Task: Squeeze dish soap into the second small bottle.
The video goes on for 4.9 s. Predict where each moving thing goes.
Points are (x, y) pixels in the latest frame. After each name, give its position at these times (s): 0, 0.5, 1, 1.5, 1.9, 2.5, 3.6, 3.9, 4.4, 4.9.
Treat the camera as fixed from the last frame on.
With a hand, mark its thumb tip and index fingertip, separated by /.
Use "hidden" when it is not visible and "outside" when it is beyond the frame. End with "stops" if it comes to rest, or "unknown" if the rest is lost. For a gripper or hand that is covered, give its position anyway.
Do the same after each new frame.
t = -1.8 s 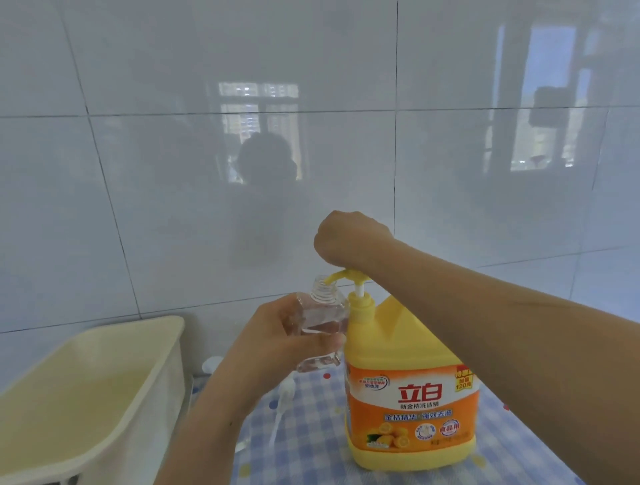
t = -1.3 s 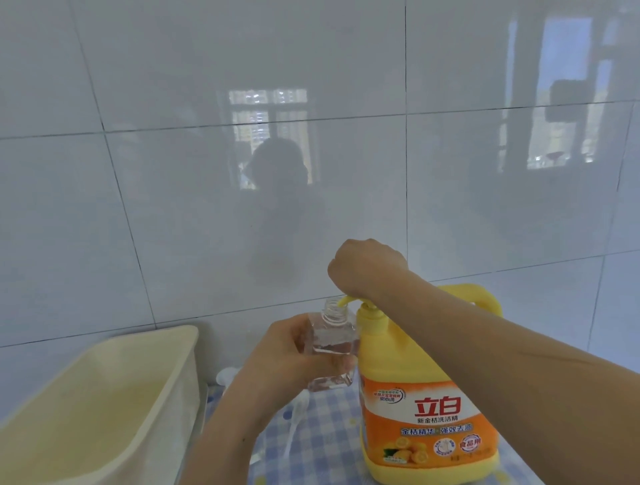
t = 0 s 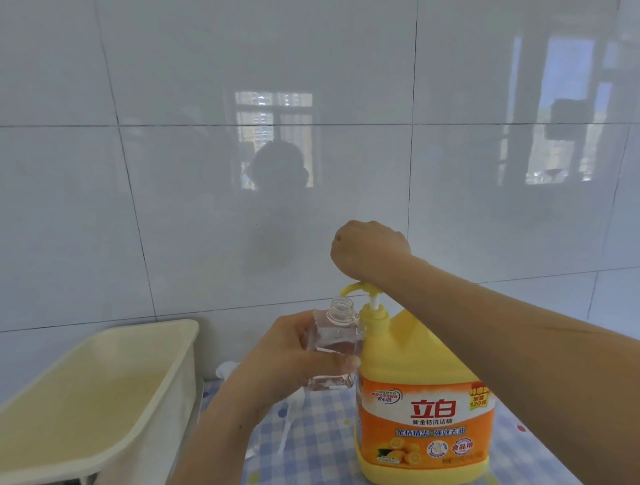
left hand: (360, 360)/(362, 327) (366, 340)/(362, 313) (360, 349)/(355, 323) (355, 359)/(355, 336) (357, 361)/(358, 332) (361, 348)/(361, 318) (357, 357)/(354, 329) (353, 361)/(356, 333) (359, 357)/(360, 326) (361, 343)/(360, 316)
right hand: (352, 247)/(346, 258) (347, 250)/(347, 264) (350, 266)/(348, 274) (351, 277)/(349, 281) (351, 275)/(349, 280) (347, 230)/(334, 235) (353, 277)/(354, 283) (351, 276)/(353, 283) (356, 270)/(352, 273) (347, 235)/(334, 236)

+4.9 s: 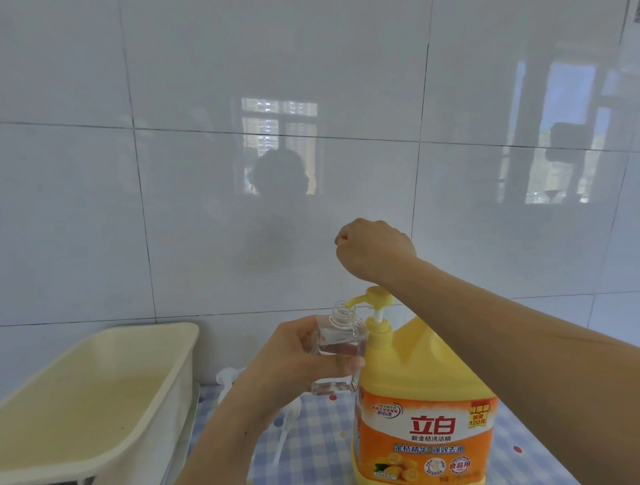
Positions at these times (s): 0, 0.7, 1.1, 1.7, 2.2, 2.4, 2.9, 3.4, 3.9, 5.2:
small clear plastic bottle: (338, 352) (337, 350) (333, 355) (332, 359) (331, 362) (331, 358) (335, 355) (332, 363) (329, 370) (339, 350)
left hand: (364, 355)/(364, 328) (360, 354)/(357, 327) (357, 364)/(354, 333) (356, 370)/(354, 339) (356, 366)/(356, 337) (354, 361)/(355, 335) (359, 363)/(362, 329) (354, 369)/(358, 342) (349, 379)/(353, 349) (370, 352)/(347, 329)
right hand: (353, 247)/(339, 247) (351, 273)/(336, 276) (350, 281)/(337, 286) (352, 288)/(346, 300) (355, 258)/(337, 258) (352, 252)/(336, 253) (336, 258)/(348, 281) (341, 275)/(345, 291) (346, 288)/(348, 302) (354, 262)/(338, 263)

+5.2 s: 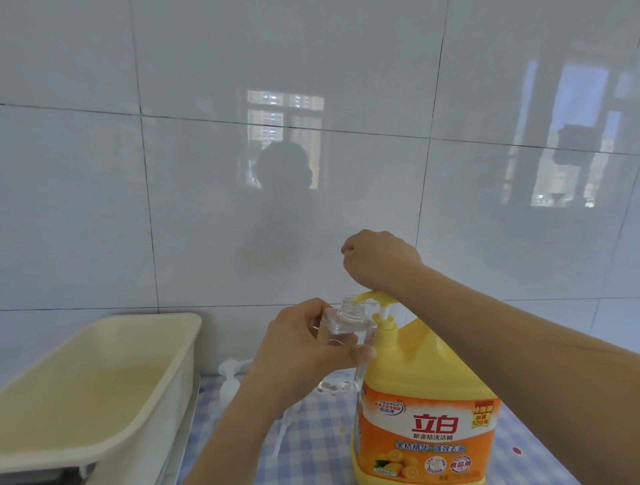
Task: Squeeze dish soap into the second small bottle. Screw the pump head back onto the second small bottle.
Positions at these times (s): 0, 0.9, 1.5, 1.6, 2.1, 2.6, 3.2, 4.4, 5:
small clear plastic bottle: (343, 346) (337, 366) (336, 368) (336, 368) (337, 363) (312, 346) (260, 443) (269, 482) (260, 484)
left hand: (375, 348)/(352, 325) (367, 378)/(346, 348) (363, 379)/(347, 347) (364, 378)/(346, 346) (361, 376)/(345, 341) (350, 367)/(322, 331) (288, 463)/(262, 425) (281, 473)/(258, 423) (418, 461)/(343, 374)
right hand: (360, 258)/(344, 258) (362, 284)/(360, 293) (359, 285)/(360, 294) (358, 284)/(359, 292) (361, 257)/(345, 257) (360, 244)/(334, 246) (345, 347)/(313, 337) (336, 451)/(315, 433) (508, 421)/(497, 414)

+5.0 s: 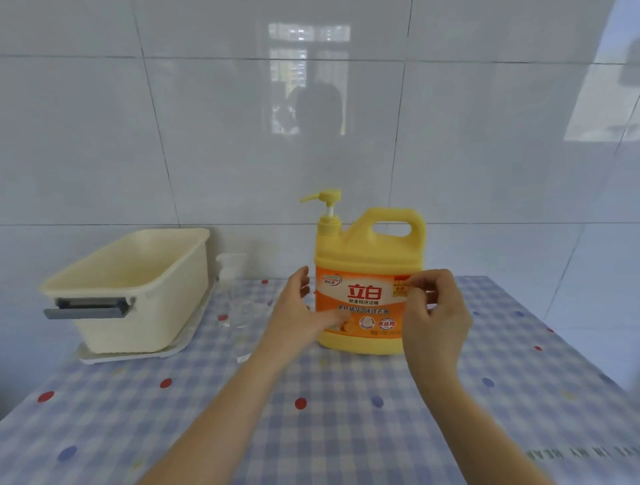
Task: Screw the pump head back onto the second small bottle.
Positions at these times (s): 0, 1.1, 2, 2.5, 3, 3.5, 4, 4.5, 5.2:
small clear plastic bottle: (246, 330) (246, 330) (246, 330) (246, 330) (246, 330) (253, 329) (254, 327) (255, 326) (306, 286)
large yellow dish soap jug: (368, 283) (446, 245) (466, 239) stops
white pump head with tube: (283, 295) (283, 295) (283, 295) (283, 295) (283, 295) (283, 295) (283, 295) (291, 303) (379, 249)
left hand: (352, 315)/(310, 264) (447, 283)/(409, 249) (458, 267)/(419, 236) (400, 239)/(394, 212) (282, 244)/(273, 221) (262, 339)/(253, 326) (262, 332)/(250, 322) (264, 333)/(251, 318) (314, 293)/(310, 278)
right hand: (420, 289)/(409, 283) (493, 257)/(481, 247) (489, 247)/(501, 231) (451, 250)/(462, 226) (346, 255)/(341, 231) (311, 282)/(300, 268) (287, 290)/(279, 280) (291, 299)/(298, 292) (373, 249)/(379, 240)

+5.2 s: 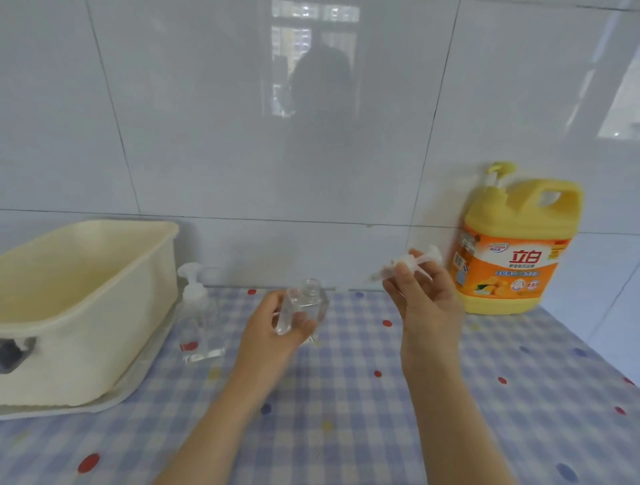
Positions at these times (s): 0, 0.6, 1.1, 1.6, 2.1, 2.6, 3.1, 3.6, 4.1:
small clear plastic bottle: (303, 310) (307, 314) (309, 316) (317, 325) stops
white pump head with tube: (406, 265) (374, 258) (335, 277) (337, 283) (335, 274) (331, 275) (333, 275) (335, 279) (339, 283)
left hand: (313, 320)/(309, 301) (326, 316)/(314, 295) (329, 319)/(313, 294) (328, 324)/(317, 298) (328, 320)/(319, 293) (327, 319)/(319, 292) (329, 323)/(320, 294) (333, 322)/(321, 293) (333, 327)/(323, 298)
right hand: (400, 265)/(407, 252) (366, 260)/(378, 240) (326, 285)/(330, 265) (349, 280)/(328, 275) (332, 288)/(327, 278) (310, 291)/(321, 280) (323, 290)/(321, 281) (335, 281)/(321, 268) (310, 293)/(334, 292)

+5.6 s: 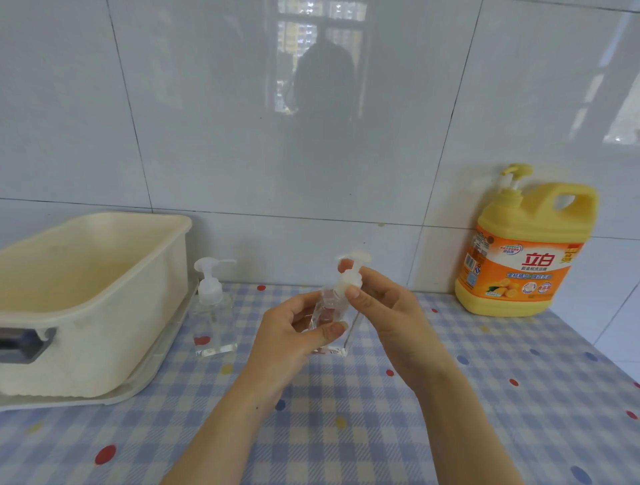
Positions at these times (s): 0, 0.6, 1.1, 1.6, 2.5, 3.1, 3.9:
small clear plastic bottle: (333, 321) (334, 321) (335, 323) (335, 324) (341, 328) (342, 338) (327, 314)
left hand: (344, 322)/(331, 291) (343, 323)/(332, 294) (343, 325)/(330, 294) (346, 326)/(334, 297) (349, 331)/(343, 302) (349, 336)/(351, 312) (345, 314)/(330, 282)
right hand: (347, 291)/(336, 271) (346, 287)/(333, 271) (343, 295)/(336, 272) (335, 298)/(341, 291) (351, 291)/(334, 278) (348, 293)/(329, 283) (336, 274)/(332, 275)

